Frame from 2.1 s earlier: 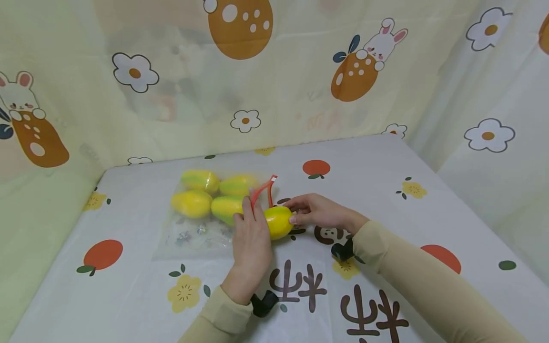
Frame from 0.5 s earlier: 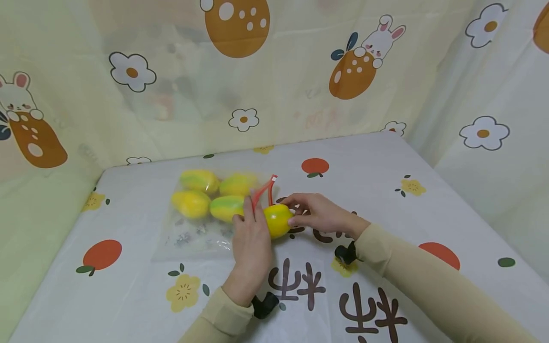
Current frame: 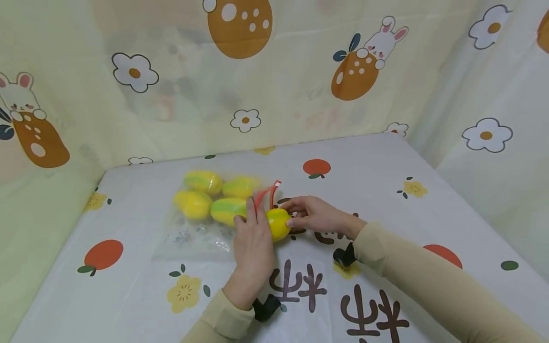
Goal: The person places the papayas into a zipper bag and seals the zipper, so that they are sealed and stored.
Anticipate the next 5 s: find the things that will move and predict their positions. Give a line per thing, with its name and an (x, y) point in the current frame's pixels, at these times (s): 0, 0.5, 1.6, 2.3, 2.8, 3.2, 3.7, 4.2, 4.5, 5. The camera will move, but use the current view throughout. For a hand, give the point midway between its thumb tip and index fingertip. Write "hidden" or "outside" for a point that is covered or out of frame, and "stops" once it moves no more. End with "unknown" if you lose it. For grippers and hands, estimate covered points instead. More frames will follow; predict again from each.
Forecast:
clear zipper bag with red seal: (216, 212) (212, 218) (232, 207) (230, 208) (227, 210) stops
yellow papaya: (275, 224) (273, 226) (284, 226) (283, 226) (289, 212) (288, 208) (286, 219) (288, 203) (282, 194) (280, 209)
right hand: (292, 214) (287, 219) (300, 219) (292, 220) (310, 208) (304, 211) (303, 219) (308, 210) (302, 203) (297, 208)

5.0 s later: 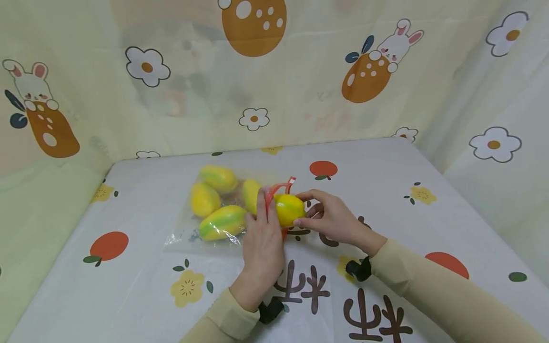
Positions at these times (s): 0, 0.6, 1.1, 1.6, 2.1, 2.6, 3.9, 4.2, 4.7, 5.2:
clear zipper bag with red seal: (231, 209) (235, 209) (236, 210) (240, 211) (243, 211) (241, 211) (257, 210) (259, 209) (258, 212) (256, 213)
yellow papaya: (288, 210) (256, 196) (242, 197) (242, 197) (242, 197) (242, 197) (255, 187) stops
left hand: (285, 209) (287, 212) (288, 212) (284, 220) (282, 233) (282, 235) unknown
right hand: (303, 209) (286, 198) (292, 202) (330, 187) (314, 184) (309, 193) (301, 159) (301, 159) (302, 161) (302, 180)

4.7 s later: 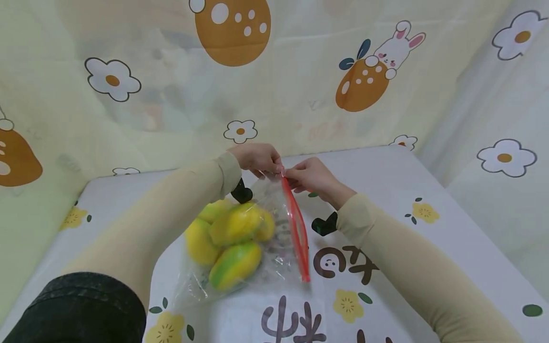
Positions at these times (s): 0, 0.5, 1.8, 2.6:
clear zipper bag with red seal: (245, 235) (242, 237) (245, 240) (284, 236)
yellow papaya: (236, 224) (236, 225) (239, 233) (286, 233)
left hand: (290, 174) (285, 171) (289, 171) (235, 174)
right hand: (293, 176) (293, 199) (302, 240) (334, 217)

